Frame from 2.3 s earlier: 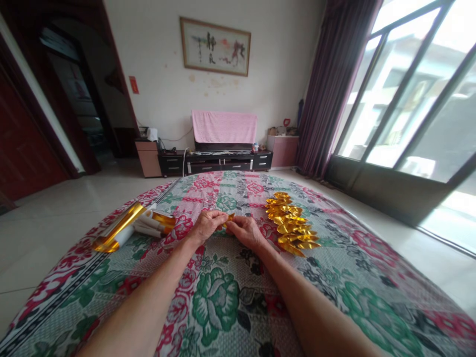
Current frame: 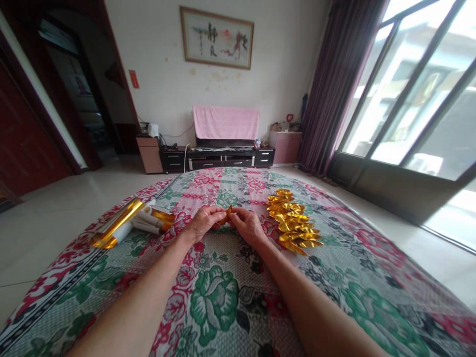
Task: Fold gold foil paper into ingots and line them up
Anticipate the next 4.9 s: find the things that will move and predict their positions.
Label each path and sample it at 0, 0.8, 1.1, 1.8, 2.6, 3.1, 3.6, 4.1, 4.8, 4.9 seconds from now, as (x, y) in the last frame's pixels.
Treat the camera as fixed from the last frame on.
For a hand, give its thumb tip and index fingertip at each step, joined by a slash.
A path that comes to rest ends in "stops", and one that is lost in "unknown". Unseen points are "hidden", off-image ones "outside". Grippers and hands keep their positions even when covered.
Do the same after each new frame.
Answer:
folded gold foil ingot: (228, 214) (227, 211) (226, 211) (228, 212) (228, 213) (227, 214) (225, 216) (226, 214) (232, 228) (233, 228)
left hand: (227, 214)/(228, 214) (228, 215)/(228, 213) (227, 214)/(228, 211) (229, 216)/(234, 210) (231, 216)/(231, 212) (227, 215)/(228, 212) (225, 220)/(228, 216) (225, 222)/(229, 211) (226, 223)/(228, 222) (228, 226)/(229, 224)
right hand: (230, 214)/(227, 213) (227, 219)/(228, 213) (228, 218)/(229, 213) (234, 218)/(230, 207) (233, 216)/(227, 209) (232, 217)/(227, 207) (231, 217)/(229, 214) (233, 215)/(230, 216) (239, 228)/(235, 228) (239, 228)/(235, 228)

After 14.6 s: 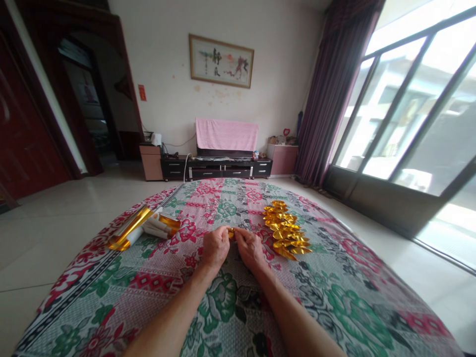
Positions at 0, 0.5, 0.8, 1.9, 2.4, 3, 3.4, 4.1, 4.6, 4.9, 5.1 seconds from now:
folded gold foil ingot: (231, 234) (230, 234) (231, 234) (228, 229) (229, 233) (230, 233) (227, 231) (258, 204) (270, 202) stops
left hand: (225, 230)/(230, 227) (225, 230)/(231, 228) (226, 230)/(231, 228) (216, 228)/(222, 220) (219, 232)/(227, 231) (221, 233)/(227, 230) (218, 232)/(220, 231) (250, 204)/(253, 205) (264, 204)/(265, 203) stops
right hand: (237, 231)/(229, 232) (238, 231)/(229, 231) (237, 231)/(230, 230) (239, 233)/(232, 231) (241, 233)/(232, 232) (243, 235)/(234, 229) (248, 236)/(240, 227) (284, 212)/(276, 205) (294, 215)/(286, 211) stops

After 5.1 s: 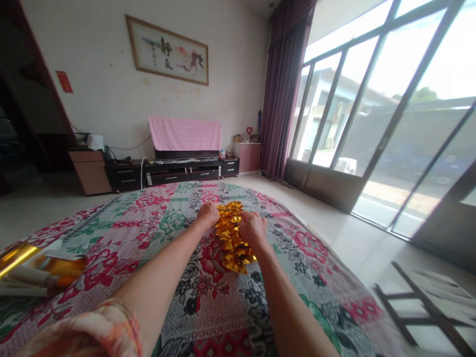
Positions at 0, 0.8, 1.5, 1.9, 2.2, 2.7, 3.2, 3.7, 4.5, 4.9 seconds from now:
gold foil sheet with white back: (64, 265) (64, 265) (64, 265) (64, 265) (64, 265) (64, 265) (78, 262) (91, 259) (156, 246) (168, 244)
left hand: (218, 210)/(221, 208) (216, 214)/(222, 208) (185, 227)/(195, 224) (151, 256)/(167, 249) (95, 247)/(112, 233) (80, 253)/(93, 237) (73, 256)/(78, 239) (53, 259)/(57, 244) (106, 253)/(123, 239) (92, 258)/(103, 243)
right hand: (244, 218)/(237, 216) (243, 219)/(236, 216) (201, 236)/(193, 233) (182, 258)/(179, 259) (123, 268)/(124, 268) (94, 256)/(97, 258) (93, 259)/(96, 263) (111, 259)/(98, 258) (169, 246)/(163, 254) (175, 245)/(170, 246)

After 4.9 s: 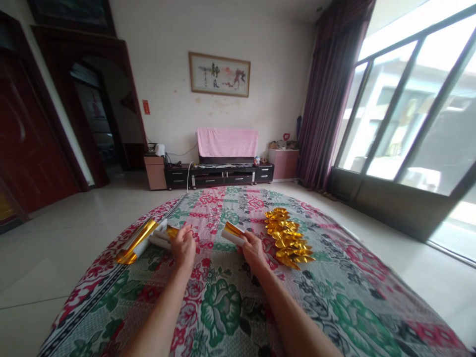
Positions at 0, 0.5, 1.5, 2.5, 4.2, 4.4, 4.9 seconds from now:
gold foil sheet with white back: (234, 234) (230, 237) (229, 241) (228, 240) (239, 245) stops
left hand: (189, 234)/(193, 225) (194, 236)/(199, 228) (228, 248)/(228, 242) (224, 241)/(226, 229) (230, 256)/(244, 249) (232, 258)/(245, 250) (237, 251)/(242, 249)

